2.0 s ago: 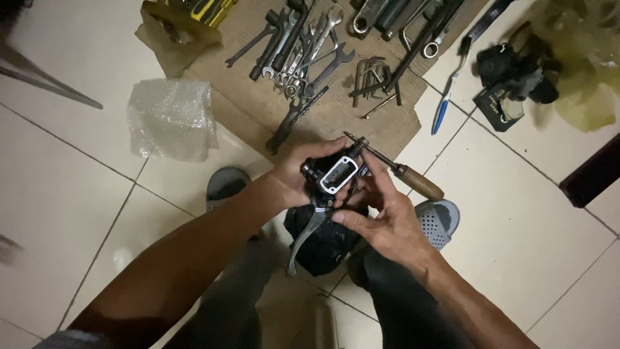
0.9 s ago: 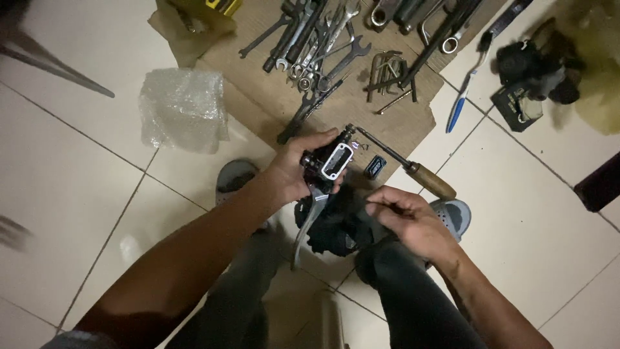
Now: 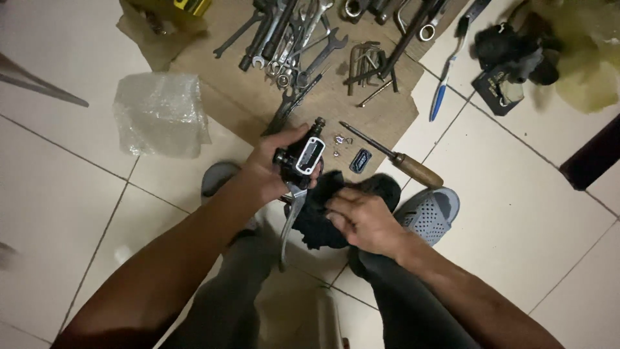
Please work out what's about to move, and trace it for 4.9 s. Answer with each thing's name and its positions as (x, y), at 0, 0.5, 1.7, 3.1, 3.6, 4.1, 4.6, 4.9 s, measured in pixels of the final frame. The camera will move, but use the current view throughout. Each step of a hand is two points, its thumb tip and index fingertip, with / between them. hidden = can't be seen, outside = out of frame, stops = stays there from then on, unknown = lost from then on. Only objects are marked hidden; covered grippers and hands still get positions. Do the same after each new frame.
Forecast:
black brake master cylinder with silver lever: (303, 162) (312, 170) (319, 185) (326, 188) (326, 168) (325, 182) (319, 187) (320, 189)
black cloth rag: (331, 211) (335, 208) (339, 207) (345, 207) (345, 203) (343, 204) (337, 209) (338, 210)
left hand: (312, 125)/(319, 147) (319, 132)/(326, 154) (354, 143)/(330, 160) (331, 167)/(334, 152) (329, 134)/(343, 149) (342, 147)/(352, 160) (349, 148)/(342, 158) (336, 147)/(338, 160)
right hand: (327, 213)/(324, 213) (371, 178)/(365, 171) (346, 206)/(331, 171) (346, 223)/(337, 192) (383, 195)/(379, 188) (365, 183)/(348, 169) (354, 212)/(335, 180) (350, 210)/(330, 183)

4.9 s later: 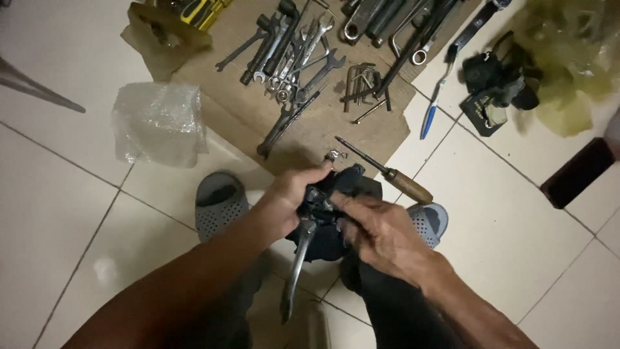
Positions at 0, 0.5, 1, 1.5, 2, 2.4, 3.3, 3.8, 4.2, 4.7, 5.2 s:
black brake master cylinder with silver lever: (318, 202) (313, 183) (313, 182) (292, 191) (276, 184) (283, 190) (288, 195) (289, 196) (290, 196) (282, 182) (304, 161)
dark pen with silver tip: (301, 110) (301, 110) (301, 110) (301, 110) (301, 110) (301, 110) (306, 104) (307, 127) (303, 125) (332, 118) (420, 139)
left hand: (334, 162)/(335, 174) (325, 144)/(331, 170) (323, 141)/(333, 172) (294, 156)/(307, 181) (273, 151)/(292, 167) (283, 157)/(298, 178) (295, 161)/(306, 186) (296, 164)/(305, 187) (293, 161)/(300, 188) (288, 150)/(296, 175) (311, 118)/(320, 149)
right hand: (347, 223)/(329, 197) (377, 232)/(368, 216) (344, 222)/(346, 215) (384, 181)/(388, 176) (375, 174)/(384, 166) (364, 153)/(369, 136) (320, 123)/(307, 110) (317, 122)/(315, 117) (317, 124)/(315, 120) (338, 129)/(337, 124) (385, 152)/(395, 137)

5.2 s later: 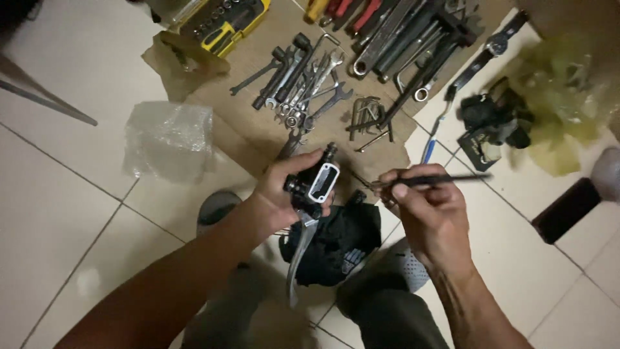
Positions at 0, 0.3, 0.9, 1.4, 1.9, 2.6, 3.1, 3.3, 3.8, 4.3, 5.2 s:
black brake master cylinder with silver lever: (315, 188) (348, 199) (359, 199) (355, 197) (353, 196) (346, 196) (289, 169) (282, 168) (282, 171) (310, 187) (324, 198)
dark pen with silver tip: (431, 179) (467, 229) (452, 222) (429, 245) (425, 240) (411, 223) (360, 167) (330, 155) (310, 144) stops
black curved tweezers: hidden hidden hidden hidden hidden hidden hidden hidden hidden (369, 206) (355, 203)
left hand: (324, 148)/(331, 177) (359, 163)/(362, 175) (366, 165)/(374, 178) (361, 163)/(369, 176) (360, 164)/(365, 177) (351, 166)/(355, 174) (296, 140)/(301, 155) (288, 137)/(293, 157) (289, 139)/(290, 160) (319, 159)/(323, 167) (332, 165)/(338, 177)
right hand: (394, 185)/(403, 172) (411, 224)/(429, 213) (396, 214)/(410, 204) (379, 217)/(392, 213) (375, 216)/(383, 209) (371, 210)/(375, 204) (343, 185)/(346, 191) (320, 182)/(335, 168) (304, 230)/(302, 221) (373, 216)/(368, 199) (366, 219)/(360, 203)

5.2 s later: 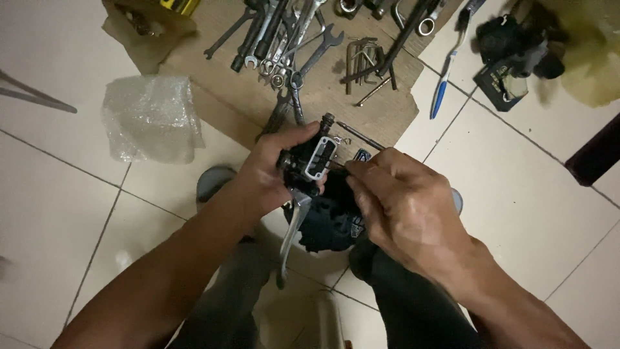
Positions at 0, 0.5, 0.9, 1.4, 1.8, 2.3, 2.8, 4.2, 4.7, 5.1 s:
black curved tweezers: (341, 167) (342, 169) (338, 168) (336, 167) (345, 171) (343, 170) (335, 172) (368, 174) (348, 165) (341, 167)
left hand: (315, 126)/(326, 139) (317, 127)/(327, 135) (319, 130)/(330, 140) (309, 129)/(323, 133) (314, 140)/(321, 161) (311, 127)/(329, 140) (302, 168)/(312, 144) (312, 114)/(331, 130) (323, 125)/(334, 133) (317, 124)/(333, 128)
right hand: (356, 183)/(347, 166) (358, 181)/(347, 167) (359, 181)/(347, 170) (356, 180)/(339, 166) (353, 182)/(346, 187) (350, 179)/(345, 169) (350, 184)/(344, 187) (371, 182)/(364, 162) (360, 177)/(352, 163) (349, 176)/(344, 170)

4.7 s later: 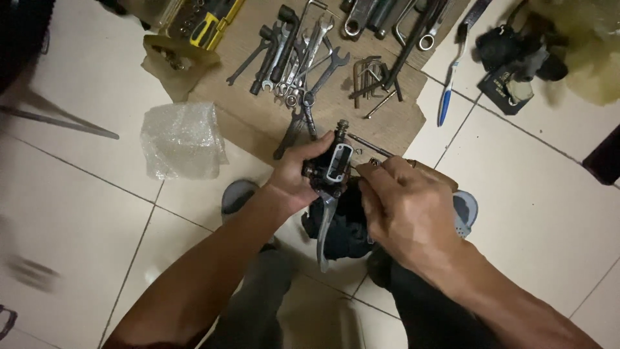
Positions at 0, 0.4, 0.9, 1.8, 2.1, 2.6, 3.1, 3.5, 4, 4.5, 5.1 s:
black brake master cylinder with silver lever: (331, 169) (330, 165) (331, 166) (333, 171) (331, 168) (329, 164) (334, 170) (334, 172) (335, 168) (343, 187) (353, 200)
black curved tweezers: (355, 169) (349, 172) (356, 172) (356, 179) (365, 172) (360, 176) (356, 176) (359, 180) (363, 179) (434, 140) (402, 147)
left hand: (332, 136)/(342, 142) (326, 135)/(341, 138) (333, 143)/(343, 136) (334, 140)/(350, 154) (330, 136)/(349, 148) (328, 134)/(341, 143) (337, 139)/(347, 140) (334, 181)/(335, 138) (338, 155)/(340, 132) (349, 147)/(363, 176) (360, 171)/(369, 190)
right hand: (366, 179)/(357, 167) (356, 180)/(351, 174) (366, 180)/(361, 172) (366, 181)/(361, 172) (381, 178)/(379, 180) (370, 187)/(364, 171) (366, 183)/(360, 174) (361, 188)/(361, 182) (362, 188)/(363, 177) (406, 150)/(406, 148) (377, 158)/(381, 167)

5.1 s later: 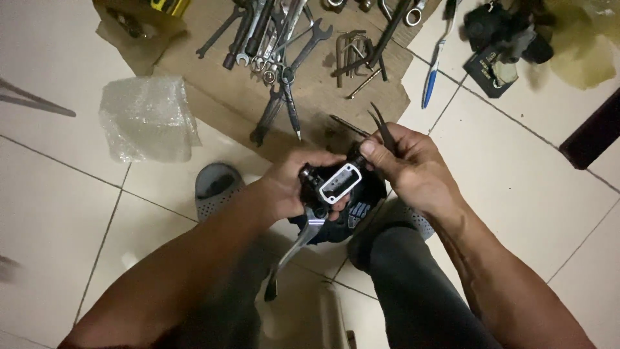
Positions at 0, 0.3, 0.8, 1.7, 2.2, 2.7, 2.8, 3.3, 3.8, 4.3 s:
black brake master cylinder with silver lever: (332, 187) (335, 185) (337, 195) stops
black curved tweezers: (385, 131) (385, 131) (403, 138) (389, 147) (395, 151) (386, 151) (383, 151) stops
left hand: (340, 156)/(349, 176) (344, 151)/(352, 176) (352, 160)/(358, 188) (342, 165)/(356, 184) (344, 168)/(355, 183) (354, 168)/(362, 185) (352, 167)/(363, 186) (346, 167)/(358, 184) stops
right hand: (358, 142)/(362, 153) (362, 138)/(365, 159) (370, 155)/(368, 155) (368, 150)/(377, 171) (376, 158)/(380, 171) (366, 151)/(368, 173) (365, 156)/(374, 174) (362, 160)/(364, 175) (363, 162)/(364, 176) (361, 164)/(352, 166)

